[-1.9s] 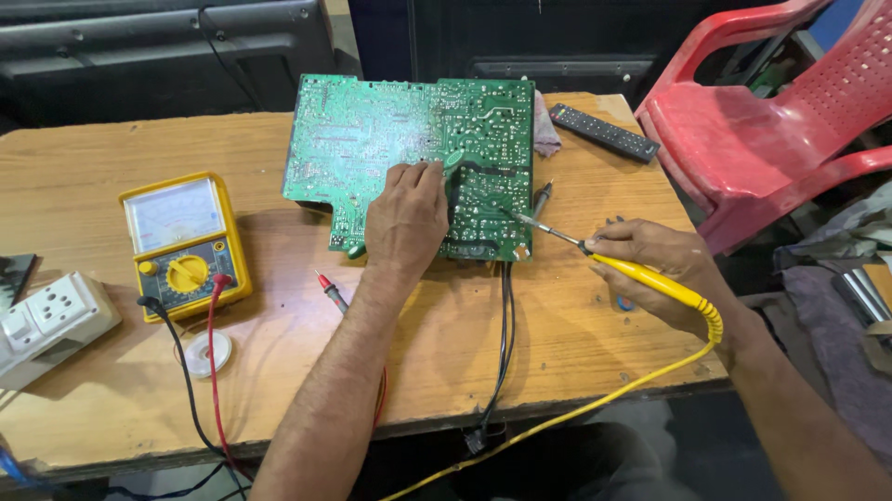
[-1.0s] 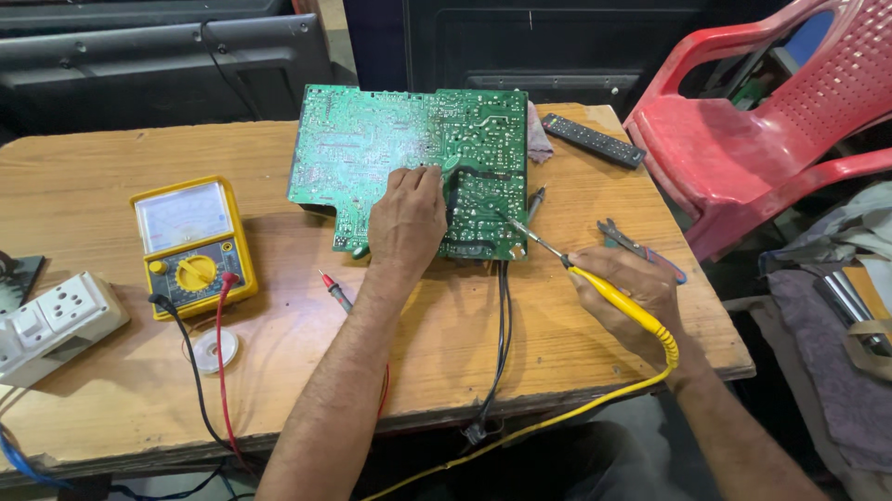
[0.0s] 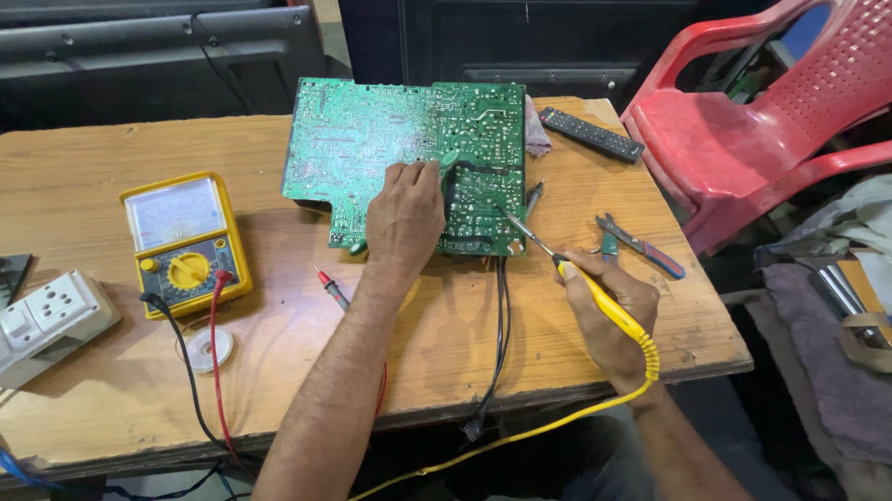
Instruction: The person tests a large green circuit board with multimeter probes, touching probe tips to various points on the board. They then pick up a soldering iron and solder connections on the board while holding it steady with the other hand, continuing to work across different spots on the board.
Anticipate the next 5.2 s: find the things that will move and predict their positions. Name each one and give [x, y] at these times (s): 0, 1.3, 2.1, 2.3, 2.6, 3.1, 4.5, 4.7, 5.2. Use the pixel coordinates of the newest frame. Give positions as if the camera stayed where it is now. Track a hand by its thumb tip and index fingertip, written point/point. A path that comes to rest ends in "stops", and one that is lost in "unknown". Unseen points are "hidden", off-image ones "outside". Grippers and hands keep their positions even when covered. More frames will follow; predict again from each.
yellow soldering iron: [581, 278] [561, 284] [575, 285] [619, 298] [600, 285] [575, 281] [573, 288] [578, 280] [580, 279]
green toothbrush: [406, 205] [405, 204] [444, 234] [425, 237] [418, 248] [409, 223] [405, 232] stops
left hand: [438, 182]/[434, 167] [440, 182]/[436, 167] [470, 227]/[478, 212] [451, 235]/[459, 225] [446, 237]/[453, 236] [445, 203]/[439, 196] [443, 209]/[436, 195] stops
right hand: [569, 271]/[566, 251] [548, 276]/[552, 254] [566, 279]/[566, 254] [600, 291]/[603, 266] [583, 278]/[586, 255] [558, 277]/[560, 253] [552, 286]/[558, 259] [559, 281]/[561, 257] [562, 282]/[563, 255]

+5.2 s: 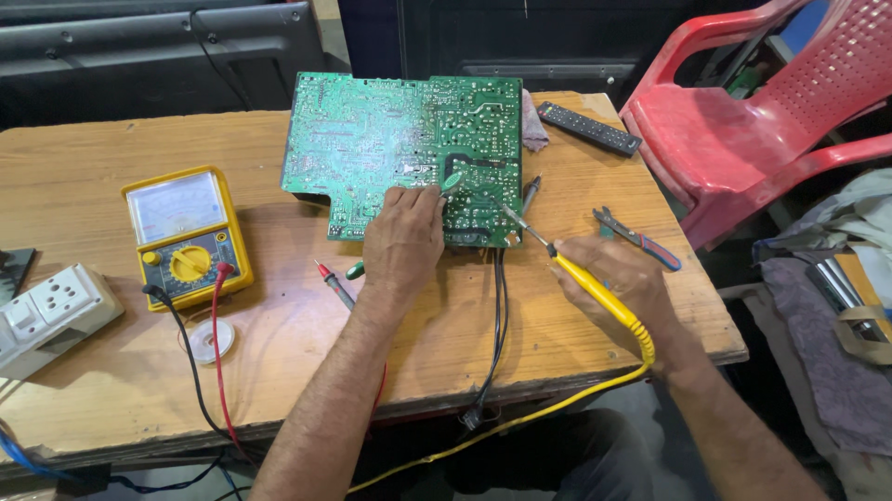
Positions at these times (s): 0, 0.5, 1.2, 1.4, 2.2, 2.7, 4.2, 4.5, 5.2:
yellow soldering iron: [577, 270] [573, 278] [572, 279] [571, 278] [577, 276] [579, 274] [579, 270] [579, 272] [608, 280]
green toothbrush: [404, 225] [405, 225] [403, 225] [403, 224] [405, 224] [405, 226] [404, 226] [426, 219] [422, 236]
left hand: [441, 203]/[436, 192] [441, 202]/[435, 188] [440, 204]/[433, 189] [439, 203]/[433, 188] [441, 203]/[434, 188] [441, 204]/[435, 189] [440, 204]/[435, 190] [461, 200]/[459, 183] [449, 235]/[457, 213]
right hand: [559, 273]/[560, 246] [557, 278]/[558, 251] [557, 277]/[555, 250] [556, 276]/[555, 249] [560, 274]/[561, 248] [562, 274]/[561, 247] [563, 271]/[562, 243] [563, 271]/[564, 244] [591, 280]/[597, 252]

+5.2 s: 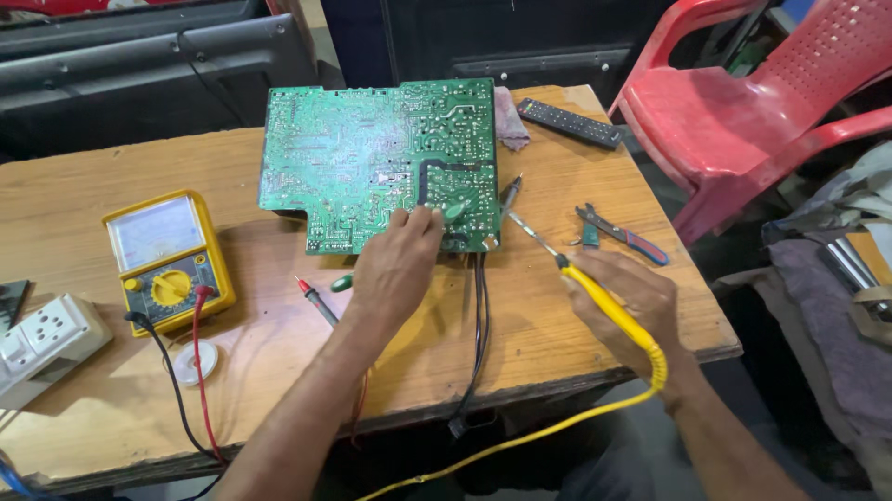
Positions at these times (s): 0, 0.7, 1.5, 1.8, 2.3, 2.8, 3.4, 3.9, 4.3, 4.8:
yellow soldering iron: [585, 283] [574, 278] [552, 271] [555, 270] [559, 271] [549, 276] [544, 273] [549, 267] [558, 258] [576, 244]
green toothbrush: [399, 246] [357, 258] [371, 214] [372, 216] [373, 217] [376, 218] [376, 219] [304, 217] [286, 226] [310, 246]
left hand: [427, 243]/[433, 221] [394, 243]/[393, 239] [402, 183]/[397, 176] [404, 186]/[399, 179] [404, 188]/[398, 179] [407, 190]/[402, 178] [405, 189]/[401, 179] [324, 180]/[314, 179] [295, 196]/[284, 196] [317, 222]/[312, 225]
right hand: [568, 283]/[572, 255] [560, 281]/[562, 253] [538, 273]/[535, 245] [539, 271]/[538, 245] [544, 264]/[545, 245] [534, 275]/[536, 254] [526, 271]/[530, 246] [530, 264]/[532, 244] [541, 254]/[539, 238] [557, 242]/[552, 230]

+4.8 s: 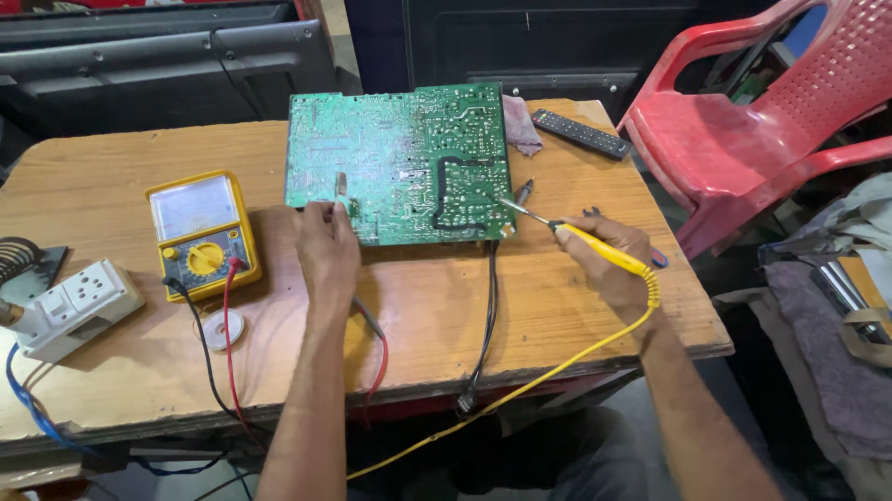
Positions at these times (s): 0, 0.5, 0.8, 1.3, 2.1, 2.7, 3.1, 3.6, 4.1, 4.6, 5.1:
yellow soldering iron: [581, 237] [598, 238] [595, 240] [593, 241] [590, 248] [588, 249] [586, 248] [573, 253] [572, 236] stops
green toothbrush: [332, 230] [338, 259] [428, 201] [430, 211] [433, 213] [433, 215] [433, 215] [431, 214] stops
left hand: [340, 207]/[335, 210] [362, 224]/[353, 228] [454, 182]/[448, 182] [462, 190]/[454, 193] [464, 194]/[455, 197] [468, 195]/[458, 198] [468, 196]/[458, 198] [464, 197]/[456, 198] [458, 193]/[449, 195] stops
right hand: [564, 233]/[559, 223] [585, 233]/[575, 226] [585, 239]/[575, 230] [582, 237]/[574, 228] [578, 243]/[572, 233] [576, 241]/[573, 230] [575, 241]/[571, 230] [559, 248]/[558, 232] [558, 231]/[557, 220] stops

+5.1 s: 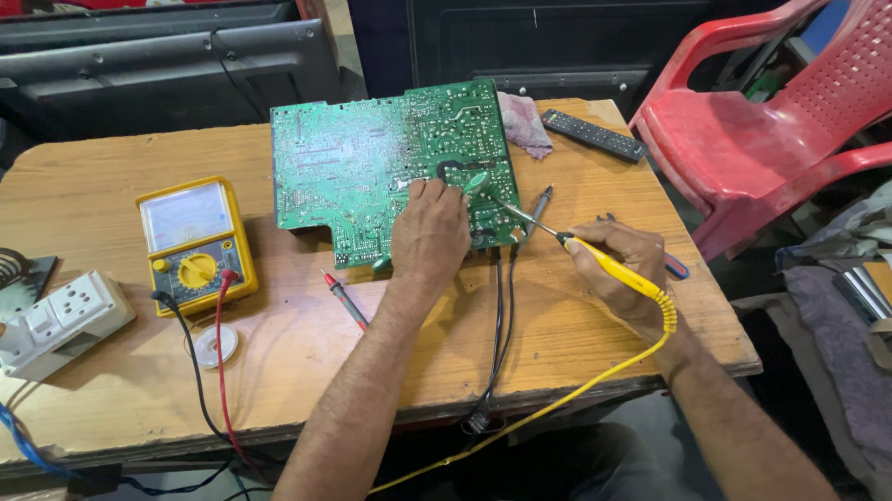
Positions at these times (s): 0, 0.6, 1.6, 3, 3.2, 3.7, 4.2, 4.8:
yellow soldering iron: [588, 250] [582, 256] [583, 254] [580, 253] [621, 234] [597, 240] [600, 231] [606, 234]
green toothbrush: [431, 220] [430, 220] [429, 222] [428, 227] [433, 243] [421, 235] [335, 282] [82, 365]
left hand: [466, 202]/[455, 203] [466, 202]/[456, 205] [465, 202]/[455, 205] [461, 213]/[456, 214] [461, 228]/[463, 229] [453, 235]/[458, 233] [366, 265]/[378, 246] [98, 357]/[93, 343]
right hand: [574, 247]/[572, 234] [569, 256]/[566, 240] [569, 249]/[568, 236] [573, 244]/[572, 233] [607, 223]/[602, 215] [587, 233]/[584, 220] [581, 231]/[584, 210] [605, 211]/[587, 216]

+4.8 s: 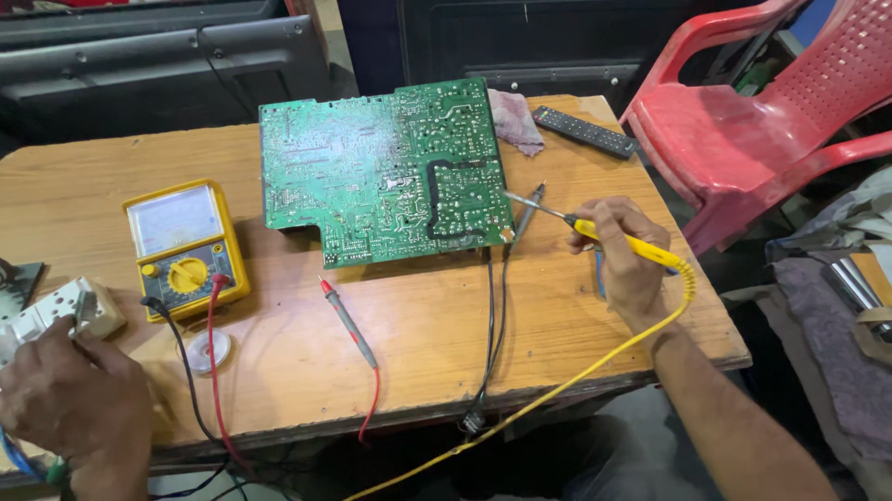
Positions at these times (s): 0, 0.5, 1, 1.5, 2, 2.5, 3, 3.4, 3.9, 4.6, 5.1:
yellow soldering iron: [599, 232] [594, 234] [589, 237] [585, 245] [587, 246] [632, 168] [617, 155] [607, 161] [599, 163] [583, 219] [597, 202]
green toothbrush: [70, 369] [68, 389] [88, 395] [96, 387] stops
left hand: [86, 361]/[81, 347] [96, 359]/[87, 337] [120, 344]/[99, 324] [379, 180]/[363, 150] [433, 173]/[409, 132] [433, 173]/[409, 132] unknown
right hand: [599, 209]/[580, 214] [589, 210]/[574, 216] [585, 213]/[570, 218] [568, 229]/[563, 219] [567, 233]/[567, 219] [641, 137]/[617, 160] [619, 119]/[604, 150] [609, 126]/[596, 155] [599, 130]/[585, 155] [565, 194]/[562, 205] [576, 198]/[572, 192]

